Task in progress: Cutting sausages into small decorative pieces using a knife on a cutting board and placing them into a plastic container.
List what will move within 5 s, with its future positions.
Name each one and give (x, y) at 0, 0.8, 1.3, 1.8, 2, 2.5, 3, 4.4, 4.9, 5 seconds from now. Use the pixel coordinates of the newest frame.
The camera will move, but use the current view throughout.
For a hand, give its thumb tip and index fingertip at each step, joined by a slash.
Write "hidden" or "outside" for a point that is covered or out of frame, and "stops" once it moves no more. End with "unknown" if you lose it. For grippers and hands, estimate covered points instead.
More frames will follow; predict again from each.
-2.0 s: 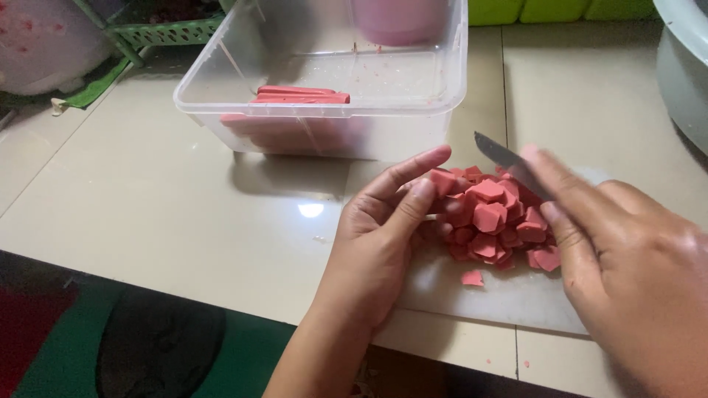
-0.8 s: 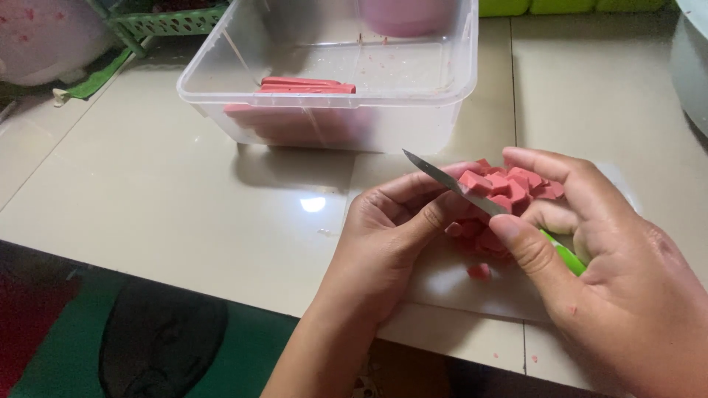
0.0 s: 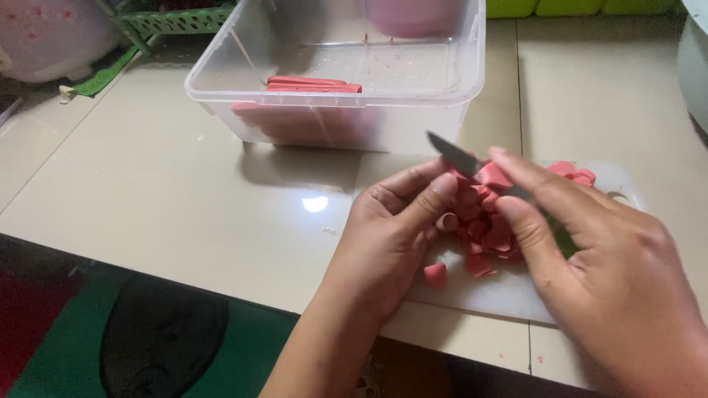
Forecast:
green-handled knife: (529, 201) (595, 192) (523, 227) (518, 224) (512, 215) (513, 200) (548, 188) hidden (655, 194) (664, 191)
short pink sausage stub: (465, 180) (466, 177) (468, 178) (465, 181) (464, 179) (470, 173) (516, 166) hidden hidden hidden
left hand: (456, 180)/(474, 165) (464, 187)/(473, 158) (459, 181)/(485, 180) (457, 185)/(480, 187) (456, 187)/(470, 204) (455, 179)/(475, 174) (493, 210)/(501, 181) (353, 176)/(355, 173) (343, 176)/(351, 167) (340, 177)/(350, 166)
right hand: (507, 209)/(496, 152) (570, 187)/(574, 126) (501, 224)/(481, 169) (496, 228)/(484, 170) (498, 221)/(496, 160) (499, 215)/(472, 162) (556, 210)/(527, 150) unknown

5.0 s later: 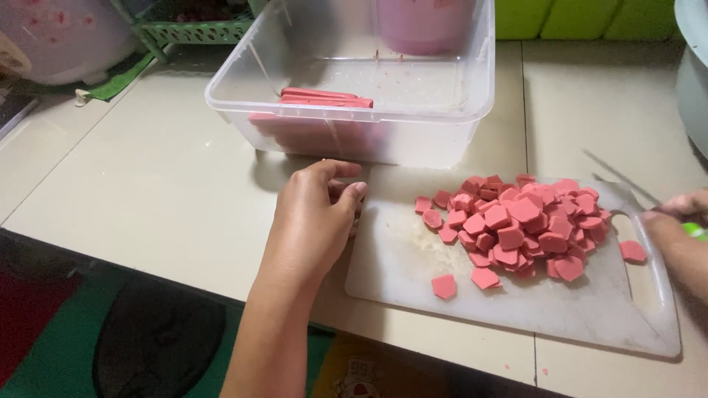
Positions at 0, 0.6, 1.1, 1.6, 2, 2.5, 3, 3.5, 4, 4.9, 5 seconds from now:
green-handled knife: (666, 210) (673, 223) (508, 225) (610, 230) (671, 232) (642, 226) (652, 223) (626, 141) (590, 30) (431, 51) (431, 53)
white cutting board: (508, 253) (508, 253) (508, 253) (508, 253) (508, 253) (511, 252) (511, 257) (454, 172) (336, 64) (237, 48) (236, 51)
pile of pink sausage slices: (519, 226) (519, 226) (519, 226) (519, 226) (519, 226) (524, 225) (526, 232) (469, 135) (332, 21) (234, 6) (233, 6)
left hand: (356, 188)/(364, 177) (357, 193)/(364, 180) (371, 210)/(364, 184) (364, 204)/(358, 189) (362, 215)/(358, 232) (365, 216)/(360, 230) (365, 209)/(321, 235) (289, 129)/(292, 172) (214, 54)/(246, 75) (181, 79)/(202, 85) (177, 82)/(200, 86)
right hand: (651, 215)/(662, 217) (629, 258)/(648, 246) (523, 253)/(497, 243) unknown

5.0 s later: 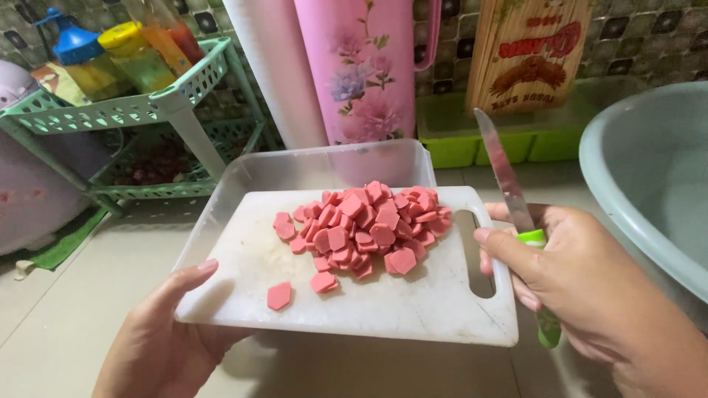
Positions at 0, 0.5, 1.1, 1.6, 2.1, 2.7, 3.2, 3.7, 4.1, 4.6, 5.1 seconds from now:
green-handled knife: (524, 224) (515, 208) (429, 230) (420, 220) (423, 193) (415, 212) (390, 213) (400, 197) (408, 207) (423, 169) (416, 184)
white cutting board: (352, 263) (336, 270) (331, 266) (322, 264) (321, 264) (321, 267) (320, 240) (324, 232) (323, 227) stops
pile of pink sausage slices: (363, 229) (341, 237) (333, 237) (330, 235) (330, 237) (328, 241) (321, 219) (325, 212) (322, 205) (324, 200) (313, 203)
left hand: (225, 269)/(244, 262) (204, 283)/(225, 260) (203, 285)/(223, 271) (201, 283)/(222, 267) (202, 281)/(225, 262) (203, 283)/(226, 261) (200, 265)/(227, 247) (205, 255)/(228, 242) (210, 248)/(229, 239) stops
right hand: (479, 241)/(480, 255) (492, 229)/(483, 211) (436, 240)/(431, 236) (428, 236)/(425, 231) (424, 216)/(421, 210) (420, 219)/(419, 212) (397, 222)/(397, 216) (412, 207)/(410, 200) (415, 215)/(413, 208) (424, 181)/(425, 172) (421, 195)/(420, 187)

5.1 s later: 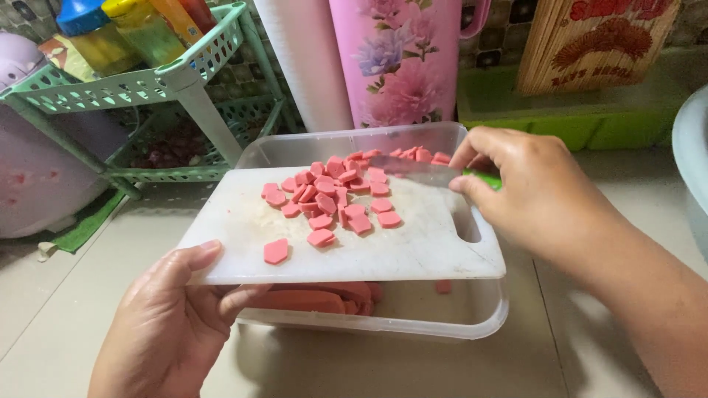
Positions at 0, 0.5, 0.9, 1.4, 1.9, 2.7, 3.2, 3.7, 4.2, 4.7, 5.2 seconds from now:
green-handled knife: (454, 174) (395, 238) (377, 250) (407, 207) (447, 164) (384, 183) (421, 154) (360, 180) (475, 138) (610, 167) (623, 175)
white cutting board: (347, 221) (340, 219) (345, 216) (345, 215) (343, 217) (338, 217) (344, 217) (337, 215) (339, 217) (234, 192) (291, 226)
pile of pink sausage slices: (334, 193) (331, 190) (331, 189) (326, 181) (317, 178) (331, 166) (518, 195) stops
pink sausage slice: hidden hidden hidden hidden hidden hidden hidden hidden (440, 169) (349, 137) (401, 187)
left hand: (219, 246)/(245, 230) (221, 240)/(249, 220) (222, 237)/(248, 220) (222, 239)/(238, 228) (222, 238)/(236, 229) (219, 239)/(240, 229) (219, 240)/(239, 229) (219, 239)/(241, 225) (210, 235)/(234, 221) (112, 210)/(138, 195) (182, 212)/(203, 208)
right hand: (459, 187)/(459, 178) (401, 249)/(404, 246) (381, 258)/(381, 250) (413, 213)/(409, 202) (454, 167)/(451, 160) (388, 192)/(389, 181) (417, 158)/(415, 156) (363, 182)/(362, 179) (488, 148)/(475, 146) (584, 170)/(609, 139) (601, 187)/(615, 160)

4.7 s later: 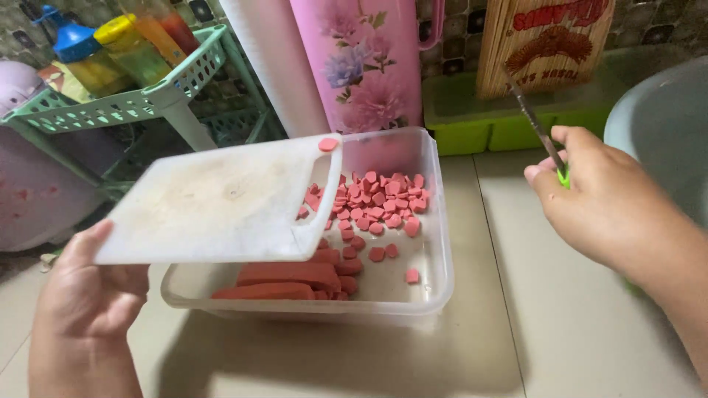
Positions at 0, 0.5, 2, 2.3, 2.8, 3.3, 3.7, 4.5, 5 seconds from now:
green-handled knife: (556, 161) (569, 168) outside outside outside outside outside outside (573, 226)
white cutting board: (221, 199) (278, 234) outside outside outside outside outside outside outside
pink sausage slice: (327, 144) (379, 189) outside outside outside outside outside hidden hidden
left hand: (106, 219)/(131, 205) (172, 219)/(192, 215) (303, 330)/(322, 299) (388, 386)/outside outside outside/(416, 386) outside/(425, 361) (374, 376)/(398, 345) (408, 381)/outside
right hand: (532, 165)/(557, 136) (548, 179)/(564, 155) outside outside outside outside outside/(704, 313) outside/(689, 335) (589, 249)/(574, 239)

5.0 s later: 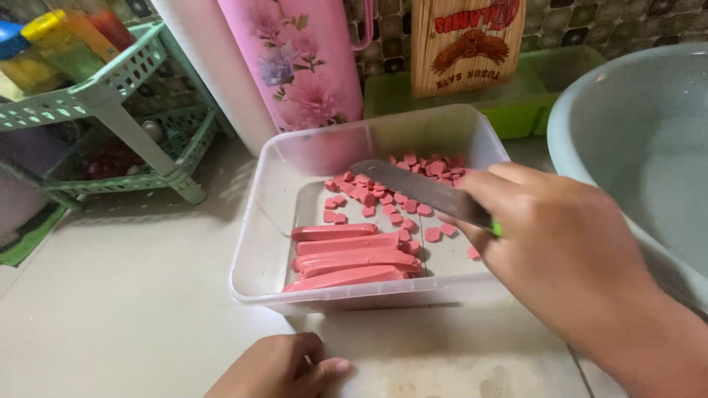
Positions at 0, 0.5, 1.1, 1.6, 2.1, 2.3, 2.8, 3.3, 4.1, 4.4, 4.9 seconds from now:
green-handled knife: (481, 216) (427, 188) (561, 367) (542, 357) (545, 359) (547, 355) (544, 348) (537, 342) (565, 371) outside outside
long pink sausage: hidden hidden hidden (367, 242) (369, 243) (368, 242) (378, 256) (341, 191) outside (444, 392) outside
left hand: (348, 364)/(314, 383) (333, 367)/(302, 376) (315, 234)/(310, 226) (335, 262)/(358, 249) (347, 257)/(352, 263) (342, 257)/(349, 265) (366, 264)/(364, 267) (335, 214)/(345, 207) outside outside outside/(471, 393)
right hand: (494, 236)/(481, 228) (468, 200)/(426, 164) (516, 390)/(523, 310) (502, 366)/(547, 356) (506, 368)/(547, 360) (510, 367)/(551, 361) (517, 362)/(533, 340) (520, 356)/(528, 339) (550, 377)/(544, 357) outside/(519, 373) outside/(467, 364)

